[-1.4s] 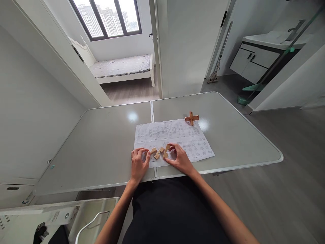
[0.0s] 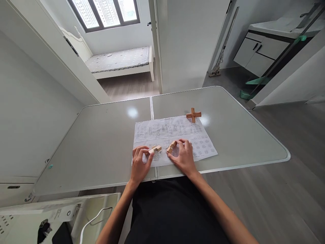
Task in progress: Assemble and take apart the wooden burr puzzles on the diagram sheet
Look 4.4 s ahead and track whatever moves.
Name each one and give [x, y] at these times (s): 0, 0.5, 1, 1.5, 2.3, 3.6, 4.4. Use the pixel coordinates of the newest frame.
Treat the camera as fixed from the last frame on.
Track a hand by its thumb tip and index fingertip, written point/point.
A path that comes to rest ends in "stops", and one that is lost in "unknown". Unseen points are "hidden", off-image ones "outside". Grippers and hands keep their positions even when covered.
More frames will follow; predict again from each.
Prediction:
light wooden notched puzzle piece: [154, 150] [145, 146] [140, 145] [146, 165] [158, 148] [162, 153] [165, 156]
light wooden notched puzzle piece: [158, 149] [150, 151] [151, 153] [152, 151] [168, 137] [168, 151] [166, 154]
left hand: [152, 153]/[150, 155] [142, 150]/[139, 153] [135, 148]/[136, 151] [144, 148]/[143, 156] [160, 151]/[165, 147] [166, 158]/[160, 141] [170, 163]/[165, 148]
right hand: [169, 151]/[173, 142] [158, 153]/[152, 147] [157, 151]/[153, 149] [154, 160]/[149, 159] [174, 141]/[171, 136] [172, 153]/[169, 149] [169, 156]/[167, 153]

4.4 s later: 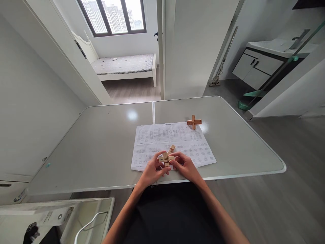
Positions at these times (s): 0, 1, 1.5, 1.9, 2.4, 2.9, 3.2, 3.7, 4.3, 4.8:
light wooden notched puzzle piece: [166, 160] [166, 166] [167, 168] [167, 170] [169, 170] [168, 170] [169, 170] [170, 170] [167, 165] [162, 160]
left hand: [171, 168]/[166, 152] [164, 159]/[168, 157] [166, 161]/[168, 159] [167, 162]/[169, 161] [167, 162]/[169, 161] [167, 162]/[167, 163] [169, 163]/[167, 164] [169, 164]/[166, 165] [172, 173]/[167, 157] [169, 167]/[163, 153]
right hand: [170, 160]/[169, 157] [169, 160]/[170, 162] [169, 160]/[170, 161] [169, 161]/[169, 162] [170, 159]/[170, 162] [169, 161]/[170, 164] [169, 161]/[170, 164] [169, 161]/[170, 164] [172, 156]/[172, 161] [171, 159]/[170, 148]

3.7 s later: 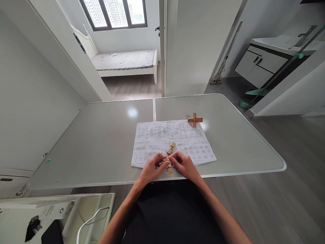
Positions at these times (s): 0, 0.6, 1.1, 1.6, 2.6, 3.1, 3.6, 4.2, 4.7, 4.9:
light wooden notched puzzle piece: [170, 167] [167, 162] [162, 158] [162, 157] [159, 155] [161, 157] [165, 160] [165, 160] stops
light wooden notched puzzle piece: [168, 160] [166, 158] [162, 154] [162, 154] [159, 153] [161, 154] [164, 157] [164, 158] stops
light wooden notched puzzle piece: [171, 148] [171, 148] [172, 147] [174, 151] [171, 152] [169, 155] [170, 156] stops
left hand: [169, 162]/[166, 162] [172, 170]/[167, 155] [169, 164]/[163, 151] [169, 163]/[162, 150] [166, 160]/[159, 148] [167, 162]/[162, 149] [167, 163]/[167, 151] [169, 165]/[167, 152] [170, 164]/[169, 154] [169, 165]/[170, 154]
right hand: [169, 158]/[170, 161] [172, 153]/[172, 158] [171, 156]/[170, 145] [169, 157]/[170, 155] [172, 154]/[170, 150] [170, 156]/[172, 157] [170, 158]/[173, 158] [169, 159]/[173, 160] stops

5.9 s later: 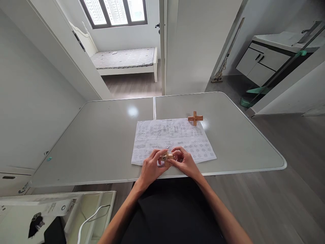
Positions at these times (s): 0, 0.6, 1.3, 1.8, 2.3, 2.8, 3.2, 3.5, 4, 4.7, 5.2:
light wooden notched puzzle piece: [165, 158] [163, 157] [164, 160] [166, 160] [166, 159] [174, 147] [199, 131] [199, 131] stops
light wooden notched puzzle piece: [165, 157] [162, 155] [163, 157] [165, 160] [165, 159] [173, 147] [199, 131] [198, 130] stops
light wooden notched puzzle piece: [169, 157] [164, 155] [166, 157] [167, 160] [167, 159] [175, 147] [200, 131] [199, 130] [199, 128] stops
left hand: [168, 162]/[168, 152] [169, 163]/[163, 148] [171, 168]/[167, 151] [172, 170]/[169, 153] [171, 169]/[168, 152] [168, 162]/[164, 144] [166, 158]/[166, 150] [165, 157]/[166, 151] [163, 155]/[165, 154] [163, 155]/[164, 155] [137, 144]/[137, 143]
right hand: [167, 160]/[171, 154] [172, 153]/[169, 151] [170, 157]/[166, 157] [172, 155]/[174, 167] [171, 155]/[171, 165] [181, 144]/[178, 152] [200, 130]/[201, 135] [200, 130]/[200, 135] [190, 150]/[190, 153] stops

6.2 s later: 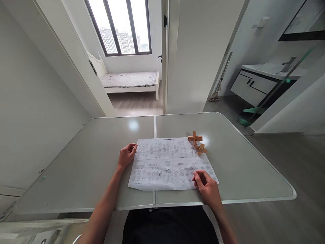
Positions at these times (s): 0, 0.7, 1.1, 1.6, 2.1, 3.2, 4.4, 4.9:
right hand: [194, 173]/[193, 176] [194, 173]/[193, 177] [194, 173]/[193, 177] [194, 173]/[193, 177] [194, 173]/[193, 177] [193, 173]/[193, 177] [193, 173]/[193, 177] [185, 156]/[185, 155]

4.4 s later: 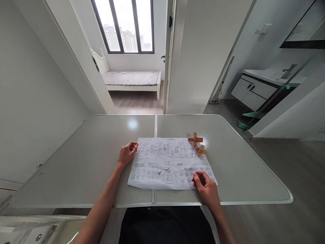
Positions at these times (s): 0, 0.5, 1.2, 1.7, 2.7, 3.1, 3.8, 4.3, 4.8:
reddish-brown wooden cross puzzle: [196, 140] [196, 140] [195, 139] [187, 136] [164, 146] [163, 146] [162, 147] stops
left hand: [138, 145]/[138, 146] [138, 145]/[138, 146] [137, 145]/[138, 146] [138, 145]/[138, 146] [164, 154]/[165, 139] [165, 156]/[162, 140] [165, 155]/[160, 141] [165, 157]/[161, 142] [164, 156]/[161, 145]
right hand: [193, 173]/[193, 177] [186, 156]/[186, 155] [196, 136]/[189, 138] [186, 136]/[182, 140] [164, 152]/[164, 156] [164, 153]/[166, 157] [164, 152]/[163, 145] [164, 152]/[164, 155] [164, 153]/[164, 158]

